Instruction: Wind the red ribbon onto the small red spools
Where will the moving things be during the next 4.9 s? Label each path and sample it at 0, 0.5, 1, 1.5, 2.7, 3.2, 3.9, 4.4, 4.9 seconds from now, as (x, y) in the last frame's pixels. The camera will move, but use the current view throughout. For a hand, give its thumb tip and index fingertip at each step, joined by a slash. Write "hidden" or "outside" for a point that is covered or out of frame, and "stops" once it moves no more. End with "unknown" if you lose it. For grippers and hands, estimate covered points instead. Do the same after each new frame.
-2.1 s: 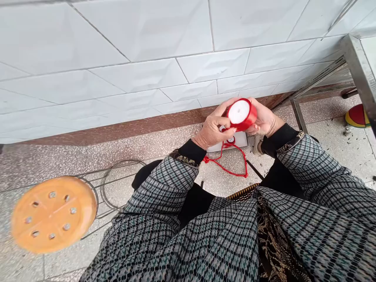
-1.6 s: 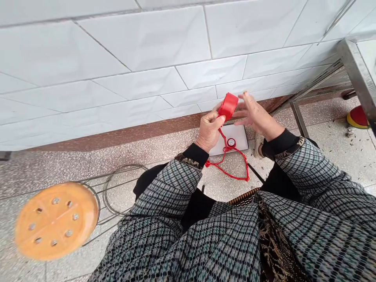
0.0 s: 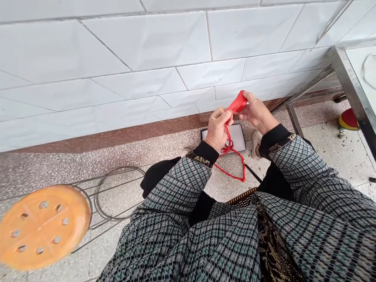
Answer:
spool of wide red ribbon: (240, 102) (241, 102) (238, 104) (238, 108) (234, 101) (232, 103) (236, 101) (231, 106) (231, 103)
left hand: (235, 107)/(221, 121) (240, 111)/(228, 124) (238, 115)/(227, 124) (240, 118)/(227, 128) (234, 107)/(229, 114) (231, 114)/(228, 123) (229, 119)/(224, 117) (221, 119)/(217, 116) (225, 113)/(218, 120)
right hand: (239, 89)/(240, 97) (241, 84)/(240, 96) (237, 88)/(233, 101) (235, 87)/(226, 111) (231, 91)/(234, 96) (228, 92)/(230, 98) (234, 91)/(235, 98) (229, 95)/(230, 103) (231, 93)/(231, 101)

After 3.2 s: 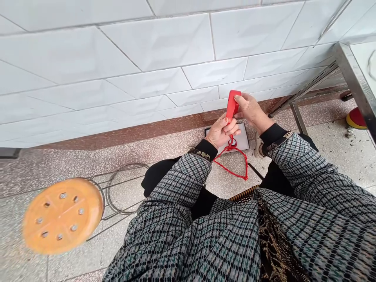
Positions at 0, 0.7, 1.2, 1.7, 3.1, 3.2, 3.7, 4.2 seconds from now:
spool of wide red ribbon: (234, 101) (238, 99) (233, 104) (234, 101) (236, 99) (236, 100) (233, 103) (235, 112)
left hand: (233, 112)/(231, 120) (231, 116)/(226, 115) (224, 116)/(220, 114) (227, 111)/(220, 117) (227, 114)/(224, 118) (228, 113)/(225, 120) (229, 116)/(221, 125) (235, 123)/(222, 127)
right hand: (230, 90)/(233, 96) (236, 89)/(237, 96) (231, 93)/(233, 101) (233, 92)/(233, 100) (239, 88)/(236, 97) (238, 87)/(237, 97) (234, 89)/(231, 101) (231, 94)/(227, 112)

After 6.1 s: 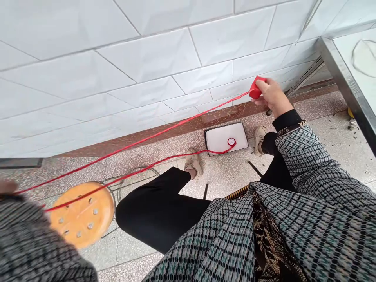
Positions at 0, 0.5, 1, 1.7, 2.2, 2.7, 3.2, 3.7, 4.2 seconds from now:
spool of wide red ribbon: (257, 88) (248, 87) (234, 95) (215, 90) (222, 90) (228, 92) (228, 94) stops
right hand: (255, 79)/(256, 82) (244, 74)/(245, 80) (227, 94)/(232, 88) (210, 93)/(214, 80) (217, 87)/(223, 81) (221, 86)/(227, 83) (223, 88)/(228, 86) (222, 94)/(228, 89) (224, 92)/(230, 88)

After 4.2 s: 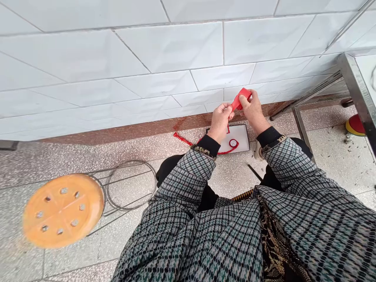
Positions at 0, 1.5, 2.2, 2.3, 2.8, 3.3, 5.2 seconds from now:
spool of wide red ribbon: (243, 98) (243, 105) (237, 108) (232, 105) (239, 103) (245, 102) (253, 93)
left hand: (231, 105)/(233, 108) (238, 116)/(230, 122) (237, 117)/(223, 126) (232, 113)/(220, 123) (237, 111)/(231, 119) (247, 116)/(240, 116) (248, 106)/(242, 118)
right hand: (237, 94)/(243, 90) (243, 87)/(239, 104) (241, 89)/(230, 111) (242, 88)/(234, 103) (234, 96)/(237, 95) (241, 94)/(242, 92) unknown

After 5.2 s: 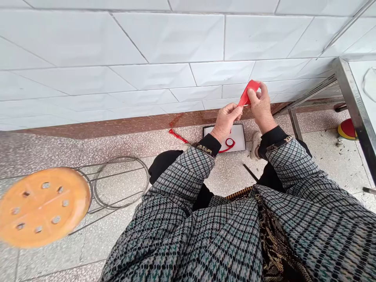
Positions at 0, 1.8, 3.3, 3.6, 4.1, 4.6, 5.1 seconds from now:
spool of wide red ribbon: (251, 92) (248, 97) (248, 100) (245, 103) (244, 108) (241, 109) (235, 105)
left hand: (246, 103)/(240, 116) (245, 106)/(240, 118) (246, 112)/(239, 122) (240, 115)/(235, 121) (238, 122)/(231, 127) (242, 121)/(231, 127) (233, 115)/(225, 123)

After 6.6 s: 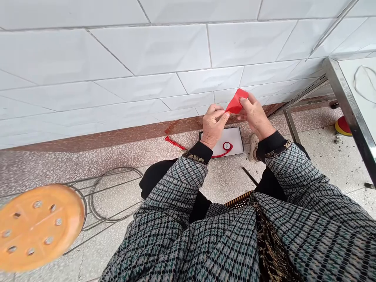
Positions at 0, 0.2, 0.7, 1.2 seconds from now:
right hand: (236, 93)/(237, 92) (235, 97)/(239, 88) (234, 101)/(238, 92) (234, 98)/(237, 95)

